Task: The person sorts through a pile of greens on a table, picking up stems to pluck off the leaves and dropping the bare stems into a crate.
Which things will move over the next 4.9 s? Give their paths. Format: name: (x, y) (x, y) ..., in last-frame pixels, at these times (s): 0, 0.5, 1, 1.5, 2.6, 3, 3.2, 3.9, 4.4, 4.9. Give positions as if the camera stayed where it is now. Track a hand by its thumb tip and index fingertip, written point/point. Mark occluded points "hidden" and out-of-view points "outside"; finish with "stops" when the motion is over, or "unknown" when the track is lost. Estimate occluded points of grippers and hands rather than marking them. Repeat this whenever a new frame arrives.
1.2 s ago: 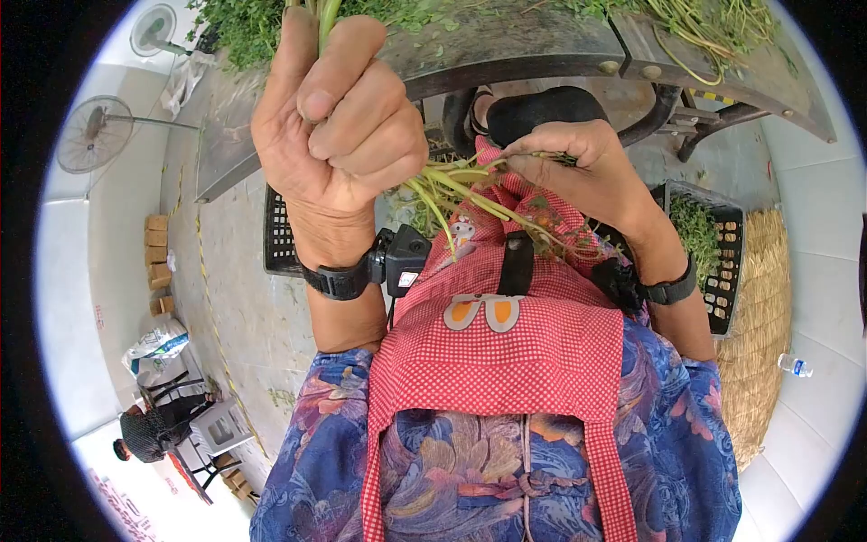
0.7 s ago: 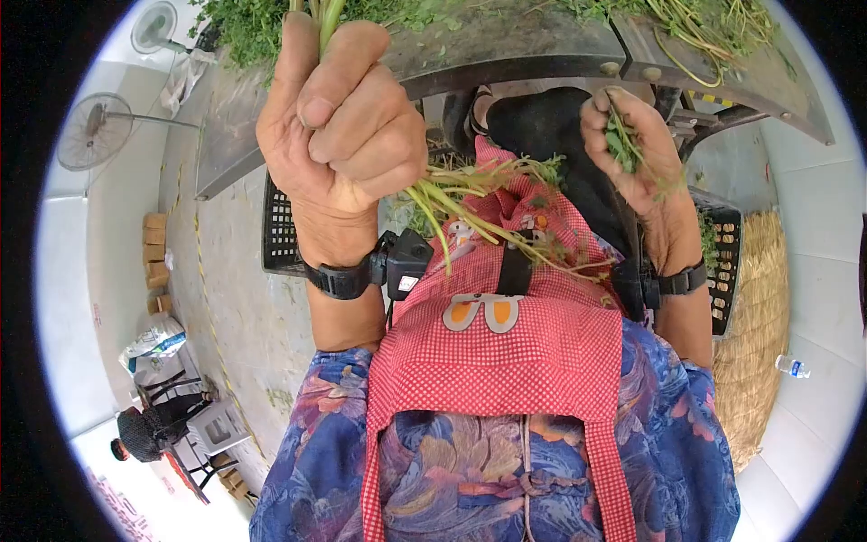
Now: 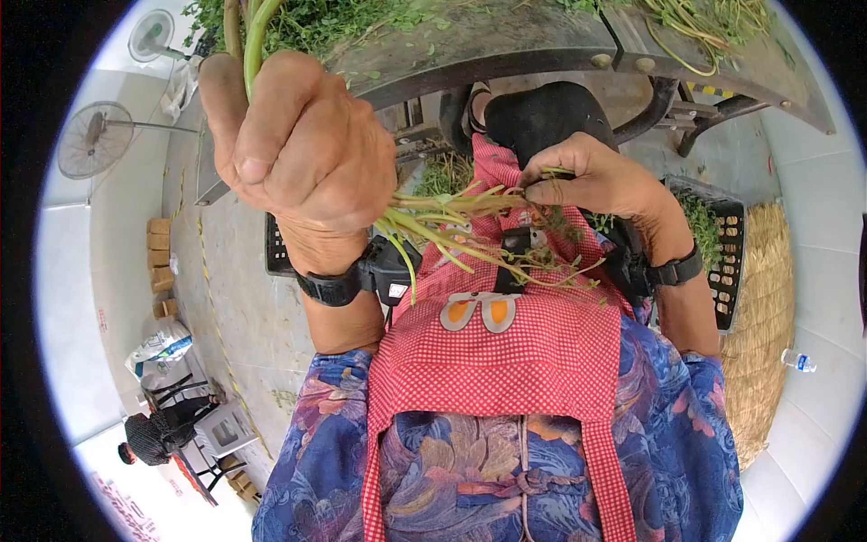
bunch of green stems: (406, 214) (428, 214) (407, 180) (418, 182) (452, 132) (403, 115) (396, 113) (399, 114) (395, 116) (451, 133)
handful of leafy sprigs: (555, 175) (578, 156) (630, 191) (574, 173) (591, 194) (639, 179) (625, 201) (570, 162) (547, 201) (582, 174)
left hand: (209, 59)/(240, 176) (222, 40)/(258, 146) (225, 30)/(249, 118) (243, 27)/(261, 126) (354, 2)/(362, 59) (290, 14)/(295, 59) (290, 18)/(291, 60) (274, 26)/(279, 67) (264, 28)/(269, 73) (315, 12)/(327, 67)
right hand: (531, 191)/(522, 189) (562, 117)/(567, 127) (606, 153)/(595, 146) (535, 174)/(525, 141) (584, 118)/(576, 129) (648, 112)/(636, 129) (592, 142)/(584, 142) (519, 159)/(534, 106) (522, 198)/(532, 189) (592, 117)/(583, 125)

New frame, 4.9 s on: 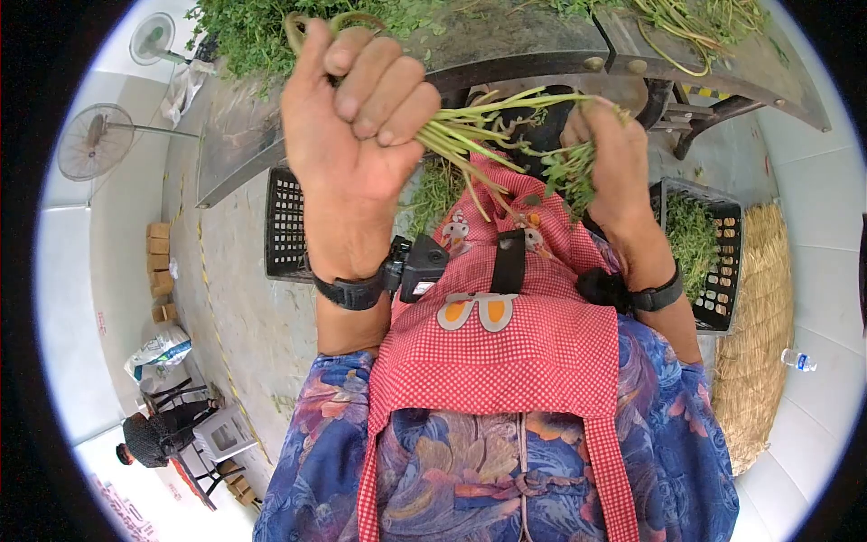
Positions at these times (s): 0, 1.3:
bunch of green stems: (440, 133) (318, 120)
left hand: (311, 19)/(322, 72) (178, 89)/(191, 128)
right hand: (582, 117)/(573, 125) (564, 131)/(574, 131)

